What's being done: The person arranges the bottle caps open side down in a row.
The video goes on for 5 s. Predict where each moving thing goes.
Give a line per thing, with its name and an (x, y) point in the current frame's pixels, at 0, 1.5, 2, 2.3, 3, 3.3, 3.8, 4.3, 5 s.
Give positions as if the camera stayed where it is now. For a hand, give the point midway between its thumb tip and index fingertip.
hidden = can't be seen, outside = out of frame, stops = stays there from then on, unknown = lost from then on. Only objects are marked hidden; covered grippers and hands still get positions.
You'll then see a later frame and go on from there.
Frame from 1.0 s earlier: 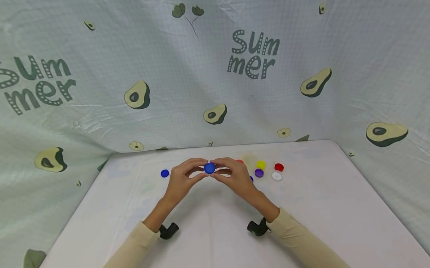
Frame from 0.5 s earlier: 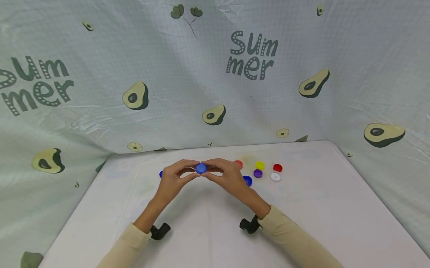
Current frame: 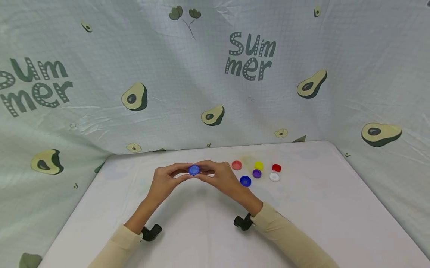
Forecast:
medium blue bottle cap: (194, 170) (180, 165) (181, 165) (182, 167) (182, 168) stops
left hand: (189, 171) (175, 166) (177, 167) (178, 168) (178, 168) stops
right hand: (192, 171) (178, 165) (179, 166) (180, 167) (181, 169) stops

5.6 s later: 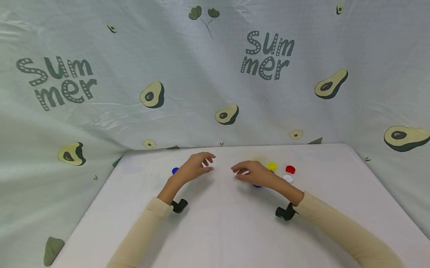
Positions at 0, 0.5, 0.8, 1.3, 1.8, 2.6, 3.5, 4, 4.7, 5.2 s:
large dark blue bottle cap: (257, 185) (257, 185) (257, 185) (257, 185) (259, 182) (259, 175) (253, 172) (249, 172) (239, 174) (231, 173)
left hand: (212, 163) (245, 176) (252, 180) (255, 181) (255, 182) (255, 175) (249, 173) (244, 174) (235, 176) (228, 175)
right hand: (231, 173) (267, 179) (265, 183) (261, 183) (260, 184) (260, 176) (254, 174) (248, 174) (238, 176) (230, 175)

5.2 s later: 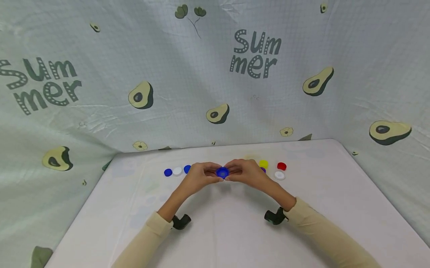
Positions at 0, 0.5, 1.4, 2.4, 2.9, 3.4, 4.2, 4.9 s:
large dark blue bottle cap: (222, 173) (218, 171) (206, 167) (197, 160) (198, 159) (197, 158) (199, 159) (197, 161)
left hand: (220, 174) (215, 174) (204, 169) (190, 157) (192, 158) (191, 158) (194, 159) (193, 161)
right hand: (222, 174) (217, 173) (206, 169) (198, 160) stops

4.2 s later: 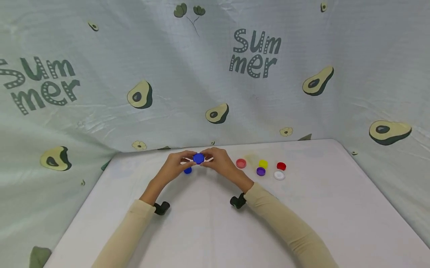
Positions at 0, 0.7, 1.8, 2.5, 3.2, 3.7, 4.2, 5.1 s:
large dark blue bottle cap: (199, 159) (196, 161) (197, 166) stops
left hand: (193, 159) (192, 161) (193, 166) (193, 169) (193, 170) (212, 167) (232, 163) (236, 164)
right hand: (197, 160) (195, 161) (197, 166) (198, 170) (199, 170) (229, 170) (242, 161) (241, 164)

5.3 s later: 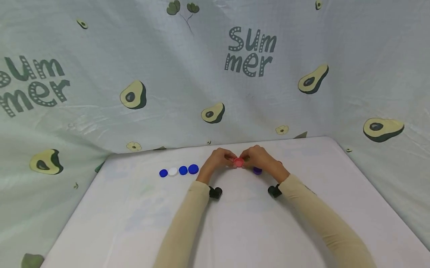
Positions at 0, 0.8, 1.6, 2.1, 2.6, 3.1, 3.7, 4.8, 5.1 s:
pink bottle cap: (238, 162) (239, 163) (238, 160) (233, 161) (227, 166) (217, 170) (203, 170) (179, 173) (171, 173)
left hand: (234, 162) (234, 161) (233, 160) (228, 160) (222, 166) (213, 171) (198, 171) (173, 171) (164, 172)
right hand: (238, 163) (238, 162) (237, 162) (231, 162) (225, 167) (215, 172) (202, 170) (177, 173) (170, 171)

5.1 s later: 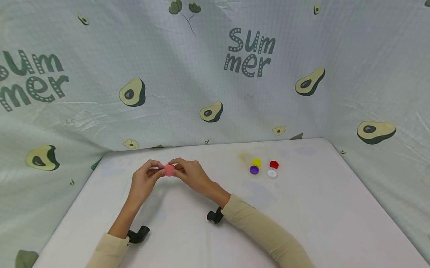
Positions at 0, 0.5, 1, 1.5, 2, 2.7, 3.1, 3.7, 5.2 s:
pink bottle cap: (169, 170) (160, 174) (158, 180) stops
left hand: (162, 169) (154, 174) (153, 182) (153, 183) (154, 180) (154, 180) (155, 181) (157, 165) (249, 169)
right hand: (168, 169) (159, 176) (158, 182) (157, 183) (159, 180) (160, 180) (160, 180) (173, 184) (256, 170)

